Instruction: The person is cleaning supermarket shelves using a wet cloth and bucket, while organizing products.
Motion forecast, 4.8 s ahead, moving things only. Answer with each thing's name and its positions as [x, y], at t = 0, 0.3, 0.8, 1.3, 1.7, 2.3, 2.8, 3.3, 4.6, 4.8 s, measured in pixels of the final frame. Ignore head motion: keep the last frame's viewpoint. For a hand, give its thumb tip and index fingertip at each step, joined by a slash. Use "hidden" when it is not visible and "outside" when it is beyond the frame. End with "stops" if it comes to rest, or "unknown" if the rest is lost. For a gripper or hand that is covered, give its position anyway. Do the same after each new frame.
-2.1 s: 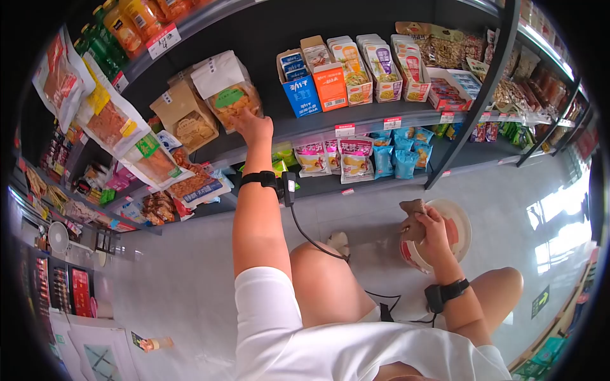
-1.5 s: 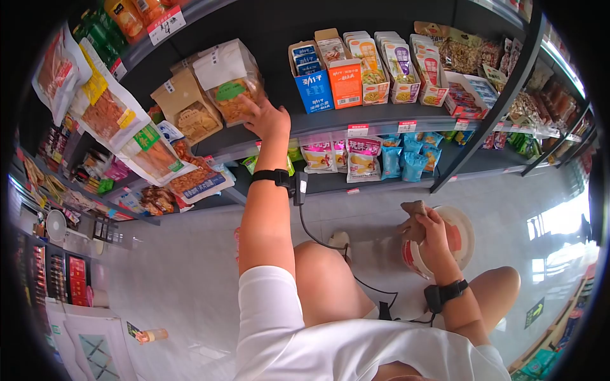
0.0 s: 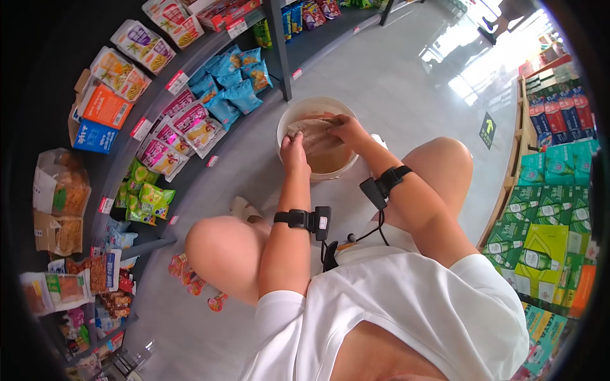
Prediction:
brown cleaning cloth: [316, 133] [331, 133] [314, 143] [315, 151] [299, 134] [309, 152] [312, 145] [306, 144] [316, 132] [301, 137]
left hand: [300, 131]/[292, 127] [298, 130]/[287, 131] [299, 136]/[299, 142] [301, 142]/[308, 143] [297, 134]/[306, 130] [298, 134]/[288, 138] [300, 141]/[300, 144] [303, 136]/[308, 133] [299, 126]/[317, 121] [300, 128]/[312, 124]
right hand: [329, 131]/[328, 118] [327, 127]/[324, 118] [316, 131]/[316, 129] [310, 140]/[309, 143] [292, 132]/[297, 141] [312, 149]/[313, 152] [309, 127]/[305, 131] [304, 136]/[309, 137] [313, 124]/[310, 122] [306, 128]/[305, 126]

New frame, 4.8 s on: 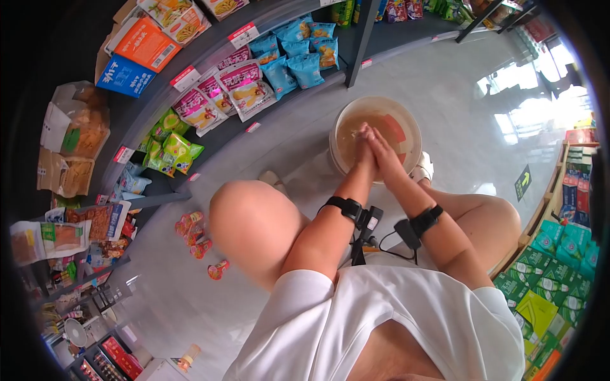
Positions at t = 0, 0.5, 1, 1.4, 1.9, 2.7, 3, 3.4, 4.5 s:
brown cleaning cloth: [362, 136] [384, 133] [387, 135] [393, 141] [388, 135] [372, 142] [378, 146] [368, 193] [358, 196]
left hand: [364, 127]/[376, 125] [379, 126]/[387, 124] [377, 121]/[385, 126] [388, 129]/[395, 135] [389, 124]/[392, 128] [371, 139]/[367, 134] [355, 157]/[349, 145] [344, 175]/[357, 164] [333, 219]/[341, 215]
right hand: [374, 132]/[369, 127] [385, 126]/[376, 125] [392, 127]/[382, 129] [387, 136]/[381, 140] [388, 129]/[383, 129] [382, 126]/[375, 123] [406, 121]/[398, 114] [378, 176]/[352, 171] [373, 182]/[352, 183]

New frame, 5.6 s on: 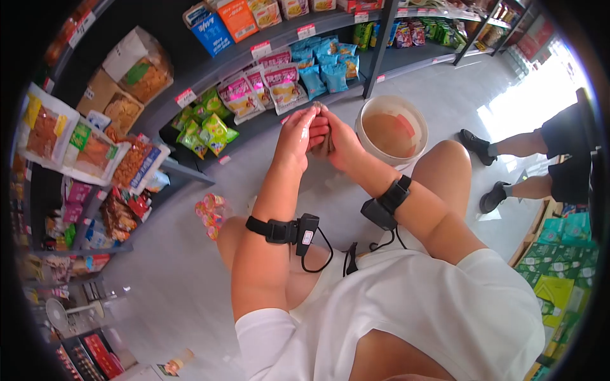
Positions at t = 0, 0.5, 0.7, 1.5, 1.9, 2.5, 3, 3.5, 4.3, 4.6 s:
brown cleaning cloth: [323, 141] [322, 147] [313, 142] [292, 132] [269, 140] [263, 120] [234, 77] [219, 47] hidden hidden
blue snack display box: [208, 30] [208, 30] [208, 30] [208, 30] [208, 30] [208, 30] [208, 30] [199, 30] [199, 65] [219, 90]
left hand: [315, 108]/[318, 111] [312, 105]/[310, 102] [301, 98]/[299, 94] [284, 111]/[289, 108] [263, 119]/[269, 113] [254, 92]/[260, 83] [211, 80]/[212, 75] [195, 72]/[197, 70] [169, 94]/[212, 64] [207, 94]/[236, 82]
right hand: [324, 109]/[315, 116] [316, 121]/[307, 128] [310, 115]/[299, 126] [298, 109]/[286, 117] [273, 119]/[260, 127] [267, 100]/[263, 96] [215, 57]/[218, 55] [194, 40]/[202, 26] [203, 125]/[197, 109] [228, 155]/[219, 137]

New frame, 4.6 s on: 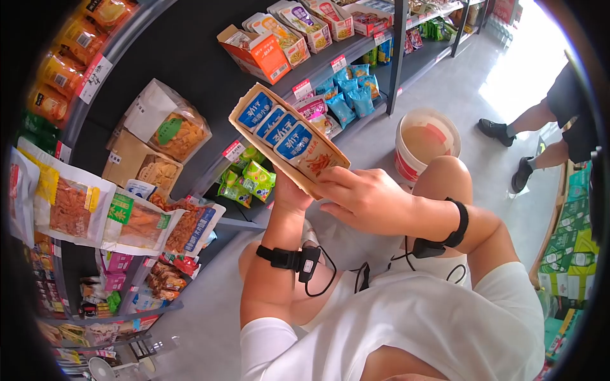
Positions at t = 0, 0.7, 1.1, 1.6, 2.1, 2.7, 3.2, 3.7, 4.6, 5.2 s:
brown cleaning cloth: hidden [339, 137] [218, 112] [213, 96] [228, 80] [248, 95] [209, 98] [240, 93] [307, 133] [262, 129]
blue snack display box: [289, 140] [274, 149] [219, 165] [210, 163] [207, 155] [208, 153] [203, 154] [199, 153] [242, 123] [212, 107]
left hand: [276, 146]/[307, 129] [265, 157]/[285, 136] [210, 170]/[228, 148] [198, 167]/[218, 144] [195, 160]/[214, 139] [198, 162]/[216, 140] [193, 162]/[210, 140] [188, 161]/[203, 140] [213, 141]/[244, 113] [208, 150]/[225, 137]
right hand: [332, 209]/[322, 193] [339, 110]/[328, 116] [223, 126]/[215, 118] [212, 111]/[210, 105] [218, 92]/[224, 80] [252, 118]/[255, 116] [207, 107]/[208, 102] [234, 116]/[241, 107] [295, 133]/[264, 105] [238, 127]/[236, 103]

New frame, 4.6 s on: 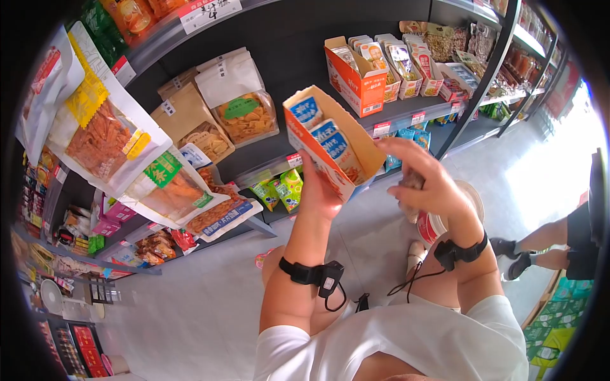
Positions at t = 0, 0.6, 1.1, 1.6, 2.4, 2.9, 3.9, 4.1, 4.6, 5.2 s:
brown cleaning cloth: [411, 190] [363, 163] [321, 134] [345, 126] [384, 119] [412, 191] [351, 97] [333, 111] [323, 76] [343, 88]
blue snack display box: [332, 142] [318, 116] [284, 93] [301, 82] stops
orange snack display box: [356, 76] [356, 76] [356, 76] [356, 76] [362, 89] [354, 115] [290, 134] [281, 138] [288, 138] [265, 140]
left hand: [300, 147]/[339, 134] [283, 150]/[301, 144] [275, 153]/[282, 147] [283, 151]/[289, 146] [335, 140]/[342, 140] [338, 133]/[371, 121] [303, 153]/[321, 136] [293, 151]/[313, 133] [291, 139]/[313, 130] [276, 146]/[297, 129]
right hand: [397, 184]/[386, 147] [340, 149]/[348, 126] [292, 112]/[297, 96] [325, 101]/[322, 78] [369, 90]/[375, 80] [400, 167]/[398, 145] [349, 108]/[345, 104] [327, 127]/[319, 119] [320, 88]/[320, 88] [329, 103]/[335, 86]

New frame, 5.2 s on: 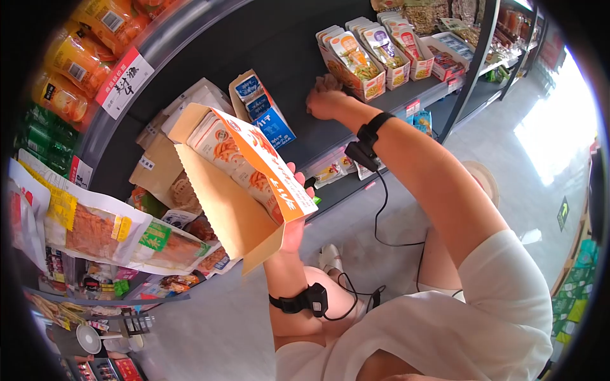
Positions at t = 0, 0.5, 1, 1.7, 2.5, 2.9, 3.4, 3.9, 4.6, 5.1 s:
brown cleaning cloth: [324, 90] [349, 105] [342, 109] [355, 111] [399, 159] [415, 206] [403, 165] [357, 124] [335, 112] [392, 101]
orange snack display box: [243, 183] [257, 178] [260, 169] [249, 178] [305, 140] [356, 141] [332, 113] [299, 98] [286, 88] [288, 87]
left hand: [252, 194]/[273, 164] [271, 195]/[287, 164] [273, 188]/[290, 162] [261, 194]/[282, 166] [309, 169]/[324, 150] [324, 161]/[349, 138] [309, 154]/[331, 140] [285, 154]/[283, 145] [274, 143]/[276, 138] [298, 141]/[294, 132]
right hand: [311, 110]/[314, 89] [331, 131]/[335, 127] [333, 127]/[334, 120] [341, 129]/[342, 123] [387, 149]/[379, 131] [398, 191]/[391, 171] [389, 147]/[383, 134] [332, 114]/[322, 96] [313, 103]/[304, 85] [372, 83]/[368, 71]

